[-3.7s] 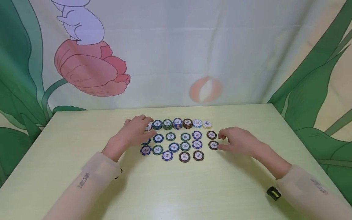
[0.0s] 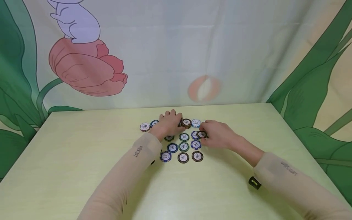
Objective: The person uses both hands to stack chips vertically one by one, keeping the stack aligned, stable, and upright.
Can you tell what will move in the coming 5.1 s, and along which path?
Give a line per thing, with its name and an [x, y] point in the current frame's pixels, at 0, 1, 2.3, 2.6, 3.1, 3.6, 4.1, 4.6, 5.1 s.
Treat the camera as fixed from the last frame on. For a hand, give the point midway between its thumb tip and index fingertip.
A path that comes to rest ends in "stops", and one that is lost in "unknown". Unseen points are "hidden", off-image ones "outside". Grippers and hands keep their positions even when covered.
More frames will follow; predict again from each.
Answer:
brown poker chip: [202, 134] [192, 125] [188, 122] stops
right hand: [196, 133] [188, 126] [184, 122] [184, 122] [183, 122] [191, 121] [200, 128] [204, 133] [202, 134]

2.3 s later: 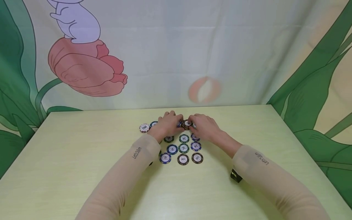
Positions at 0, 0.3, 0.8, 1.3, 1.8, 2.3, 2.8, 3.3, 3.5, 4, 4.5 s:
brown poker chip: [209, 136] [209, 136] [209, 136] [209, 136] [209, 136] [210, 136] [208, 136] [208, 137] [207, 136] [200, 129] [193, 125]
right hand: [184, 123] [184, 123] [183, 123] [191, 122] [200, 129] [204, 135] [202, 136] [203, 136] [201, 134] [195, 129] [189, 125]

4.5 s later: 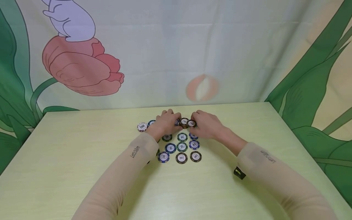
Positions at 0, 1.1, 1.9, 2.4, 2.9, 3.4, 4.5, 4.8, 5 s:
brown poker chip: [191, 123] [186, 122] stops
brown poker chip: [196, 156] [196, 156] [196, 156] [196, 156] [196, 156] [196, 157] [207, 143] stops
right hand: [187, 123] [183, 121] [183, 122] [182, 121] [189, 129] [194, 145] [200, 137] stops

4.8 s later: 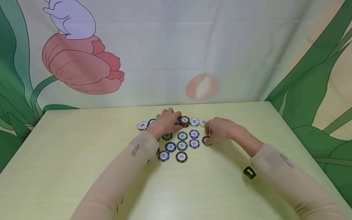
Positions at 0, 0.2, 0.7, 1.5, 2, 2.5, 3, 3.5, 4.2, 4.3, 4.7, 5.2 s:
brown poker chip: [207, 141] [207, 141] [206, 141] [195, 129] [191, 123] [188, 121] [187, 120] [186, 119] stops
right hand: [200, 137] [200, 138] [202, 138] [190, 128] [186, 123] [182, 121] [182, 119] [183, 121] [182, 120] [183, 119] [186, 124] [184, 135]

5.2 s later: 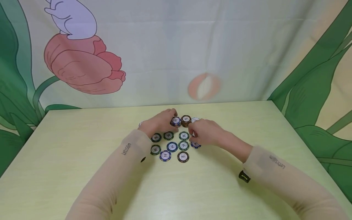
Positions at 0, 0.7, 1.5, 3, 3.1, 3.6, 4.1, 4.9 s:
brown poker chip: [183, 157] [183, 157] [185, 158] [191, 123] [191, 122] [189, 119] [188, 119] [187, 118]
right hand: [186, 135] [180, 152] [181, 154] [187, 123] [186, 122] [185, 120] stops

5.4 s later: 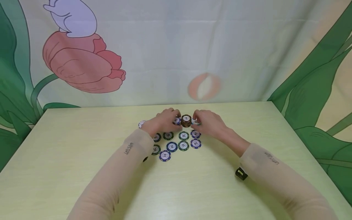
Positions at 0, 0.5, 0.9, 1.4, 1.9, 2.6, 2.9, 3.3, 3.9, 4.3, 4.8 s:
purple poker chip: [196, 134] [196, 134] [198, 134] [198, 135] [199, 135] [187, 129] [181, 126] [178, 124] [177, 122] stops
left hand: [177, 121] [171, 121] stops
right hand: [187, 122] [190, 131] [193, 132] [193, 132] [193, 133] [183, 127] [178, 125] [175, 123] stops

